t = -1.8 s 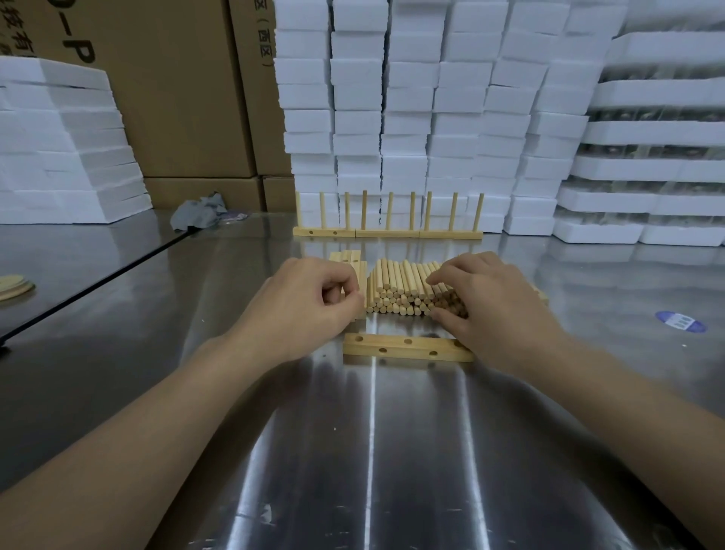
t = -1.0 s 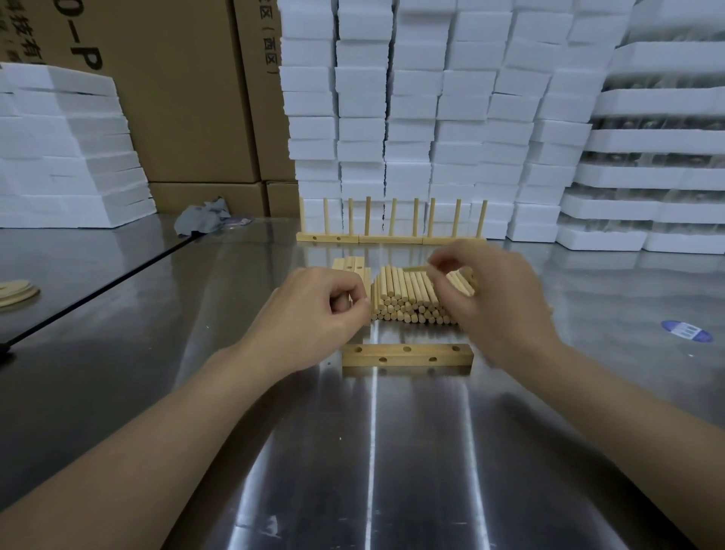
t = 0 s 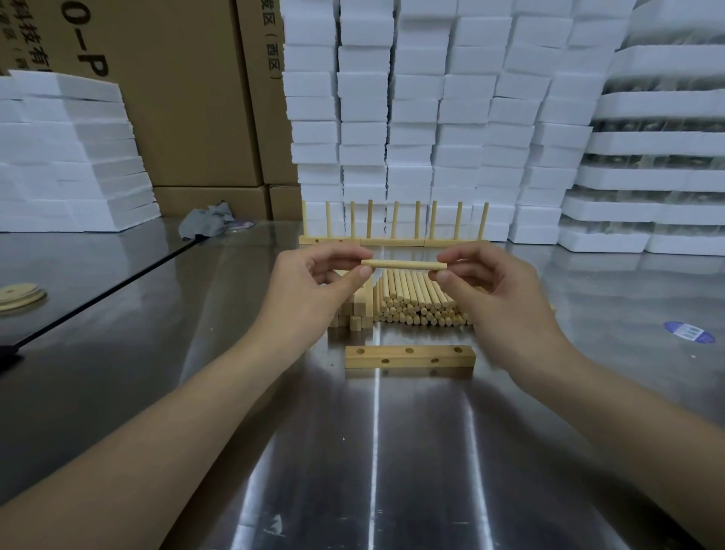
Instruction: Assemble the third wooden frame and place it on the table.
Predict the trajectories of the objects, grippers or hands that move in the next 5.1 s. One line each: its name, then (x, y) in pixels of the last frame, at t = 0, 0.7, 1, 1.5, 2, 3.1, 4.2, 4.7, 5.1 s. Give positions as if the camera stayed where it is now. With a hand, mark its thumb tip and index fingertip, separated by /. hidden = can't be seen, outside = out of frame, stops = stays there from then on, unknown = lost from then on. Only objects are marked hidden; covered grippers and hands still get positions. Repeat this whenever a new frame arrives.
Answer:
wooden bar with holes: (410, 357) (413, 361) (423, 366) (427, 369) (419, 372) (446, 375) stops
wooden dowel: (403, 264) (398, 314) (397, 324) (394, 328) (394, 328) (397, 337) stops
wooden dowel: hidden hidden hidden hidden hidden hidden hidden (368, 280) (400, 264)
left hand: (365, 273)/(369, 257) (380, 371)/(382, 358) (401, 373)/(400, 365) (401, 375)/(398, 367) (399, 376)/(390, 369) (354, 293)/(370, 286) (391, 309)/(379, 302) (385, 269)/(380, 272) (364, 237)/(370, 237)
right hand: (438, 272)/(440, 261) (396, 305)/(397, 319) (395, 314)/(395, 331) (380, 324)/(406, 336) (379, 339)/(403, 344) (493, 247)/(488, 256) (479, 272)/(471, 276) (481, 273)/(473, 277) (423, 289)/(421, 282)

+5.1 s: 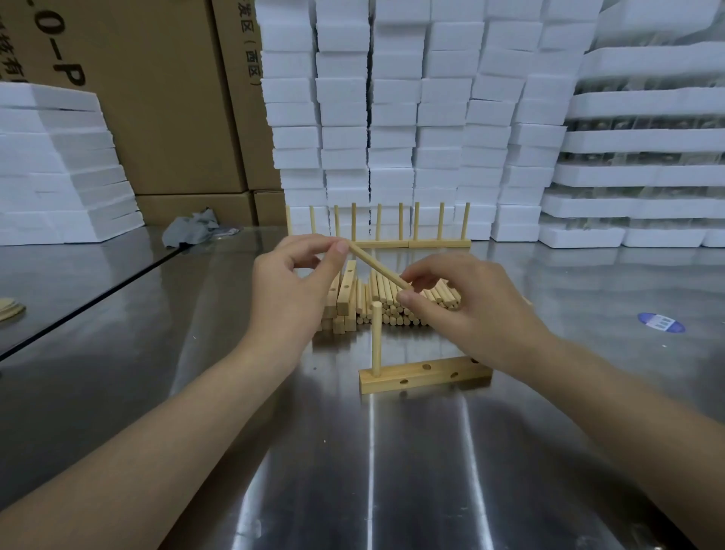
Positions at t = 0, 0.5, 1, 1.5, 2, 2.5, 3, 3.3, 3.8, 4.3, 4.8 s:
wooden bar with holes: (426, 374) (426, 374) (426, 374) (423, 362) (417, 362) (419, 362) (418, 360) (418, 360) (417, 360) (417, 366) (419, 365)
wooden dowel: (376, 338) (376, 338) (376, 338) (373, 328) (367, 322) stops
wooden dowel: (378, 266) (378, 269) (409, 259) (425, 307) (414, 320) stops
left hand: (342, 241)/(347, 240) (343, 237)/(346, 236) (384, 253)/(398, 273) (388, 377)/(383, 360) (382, 370)/(378, 354) (382, 369)/(378, 353) (381, 370)/(375, 354) (381, 369)/(375, 354) (381, 370)/(375, 355) (338, 338)/(359, 323) (365, 311)/(368, 284)
right hand: (401, 290)/(400, 283) (396, 299)/(408, 295) (402, 275)/(407, 292) (422, 309)/(419, 318) (404, 323)/(411, 333) (395, 333)/(431, 334) (417, 285)/(422, 291) (415, 285)/(426, 290) (414, 286)/(417, 290) (407, 292)/(430, 294) (416, 294)/(417, 302)

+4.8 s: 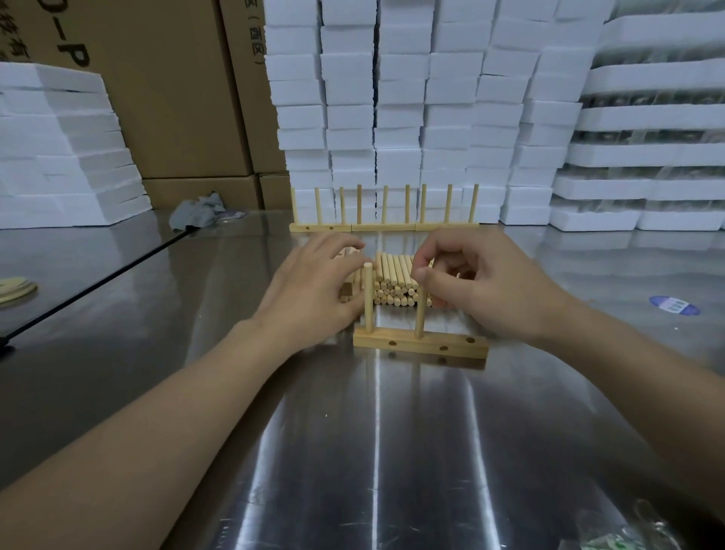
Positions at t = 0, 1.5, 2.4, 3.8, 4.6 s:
wooden bar with holes: (420, 342) (420, 342) (420, 342) (399, 340) (367, 339)
wooden dowel: (368, 297) (368, 297) (368, 297) (348, 294) (319, 290)
wooden dowel: (421, 302) (422, 301) (425, 302) (400, 298) (366, 298)
wooden dowel: hidden (357, 265) (413, 230) (449, 223) (415, 300)
left hand: (369, 291)/(372, 264) (369, 262)/(372, 252) (358, 230)/(360, 214) (365, 275)/(364, 278) (332, 275)/(332, 277)
right hand: (419, 272)/(420, 280) (415, 270)/(420, 282) (433, 229)/(416, 244) (438, 246)/(439, 239) (412, 317)/(409, 313)

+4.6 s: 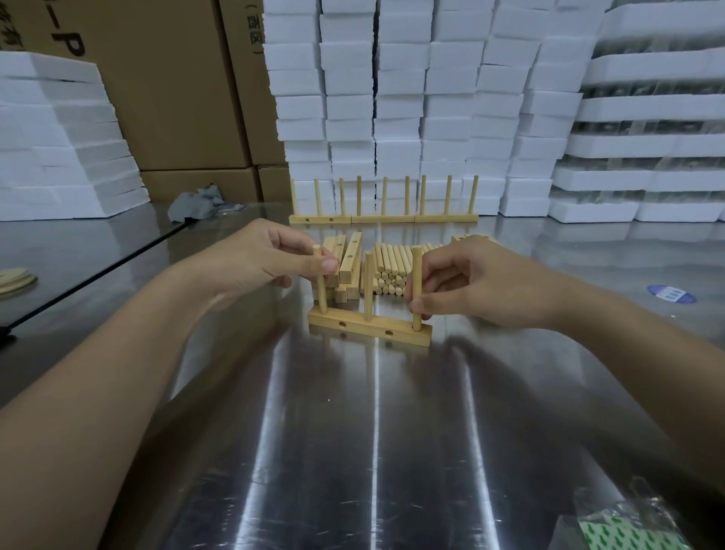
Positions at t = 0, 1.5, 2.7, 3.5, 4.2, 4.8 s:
wooden dowel: (417, 288) (431, 279) (424, 290) (424, 287) (428, 291) (450, 254)
left hand: (334, 263)/(334, 266) (356, 326)/(364, 311) (358, 330)/(367, 315) stops
right hand: (414, 305)/(410, 300) (413, 296)/(422, 294) (397, 296)/(461, 308) (412, 293)/(418, 263) (417, 299)/(411, 273) (423, 269)/(432, 260)

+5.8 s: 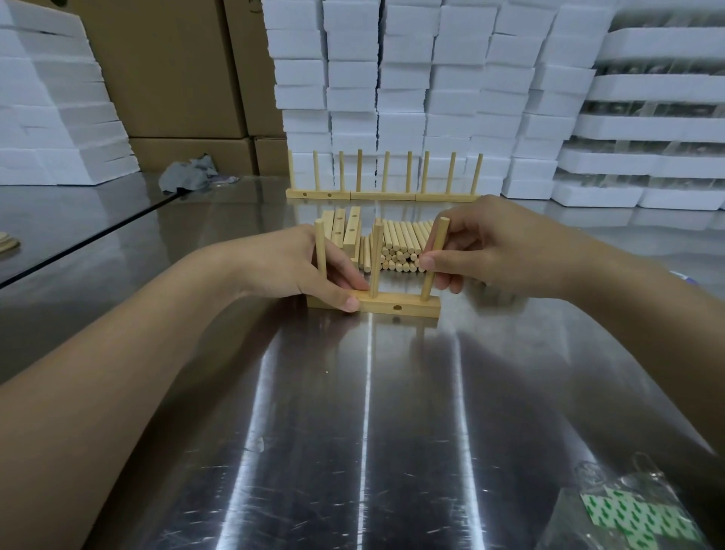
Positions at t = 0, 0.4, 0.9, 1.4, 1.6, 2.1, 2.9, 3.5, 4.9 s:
wooden bar with holes: (375, 304) (374, 302) (375, 303) (375, 304) (376, 304) (377, 306) (390, 305) stops
wooden dowel: (321, 254) (320, 254) (320, 255) (323, 258) (323, 259) (324, 262) (354, 267) stops
wooden dowel: (376, 260) (376, 258) (375, 259) (379, 261) (379, 262) (379, 266) (398, 261) stops
wooden dowel: (434, 259) (427, 258) (427, 260) (430, 267) (438, 260) (438, 263) (437, 256) (432, 254) (442, 246)
left hand: (356, 303)/(366, 291) (356, 305)/(366, 288) (356, 306)/(366, 290) (358, 308)/(367, 294) (361, 307)/(368, 292) (367, 315)/(369, 300) (392, 311)/(377, 301) (398, 312)/(380, 302) (398, 314)/(381, 305)
right hand: (420, 261)/(434, 266) (413, 264)/(431, 267) (421, 187)/(408, 221) (428, 222)/(434, 243) (447, 223)/(460, 237) (436, 221)/(449, 245) (442, 184)/(422, 216) (407, 226)/(438, 225) (409, 237)/(441, 230)

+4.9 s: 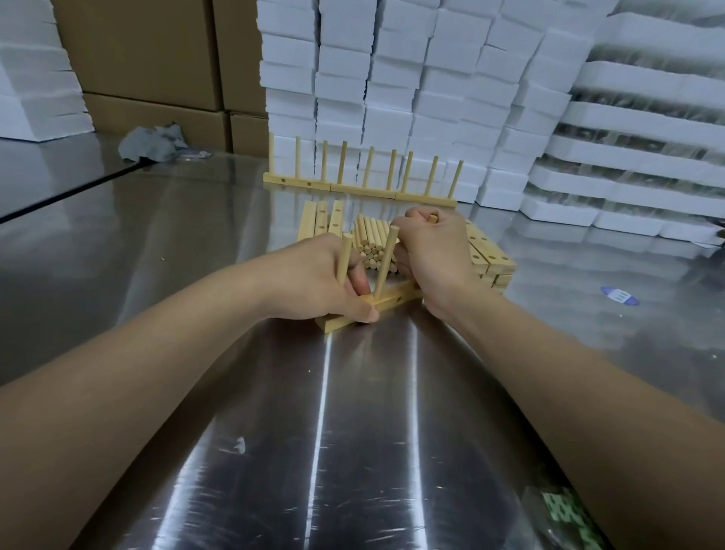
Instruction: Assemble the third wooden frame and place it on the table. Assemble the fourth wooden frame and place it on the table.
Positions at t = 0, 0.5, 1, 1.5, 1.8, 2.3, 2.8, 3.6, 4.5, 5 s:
wooden bar with holes: (375, 305) (365, 295) (347, 291) (348, 292) (339, 291) (304, 295) (304, 294) (313, 295) (290, 188) (296, 191)
wooden dowel: (342, 268) (323, 256) (300, 244) (302, 245) (292, 243) (252, 238) (256, 238) (265, 238) (255, 160) (267, 160)
wooden dowel: (385, 262) (373, 255) (354, 251) (354, 250) (345, 251) (305, 252) (308, 251) (317, 252) (288, 165) (294, 168)
wooden dowel: (426, 251) (417, 249) (406, 255) (403, 255) (394, 257) (356, 261) (359, 261) (367, 264) (318, 167) (321, 173)
wooden dowel: hidden hidden hidden hidden hidden hidden (368, 213) (384, 218) (386, 225) (384, 227)
left hand: (379, 315)/(362, 304) (361, 305)/(355, 291) (336, 297)/(340, 284) (336, 294)/(338, 282) (326, 295)/(331, 284) (287, 297)/(294, 289) (292, 296)/(299, 287) (288, 298)/(293, 284) (276, 197)/(276, 187) (283, 191)/(268, 184)
right hand: (394, 238)/(427, 235) (419, 181)/(414, 236) (390, 220)/(398, 269) (391, 222)/(401, 265) (391, 207)/(387, 266) (350, 267)/(350, 246) (382, 212)/(377, 205) (404, 237)/(406, 231) (382, 257)/(399, 253) (376, 274)/(394, 254)

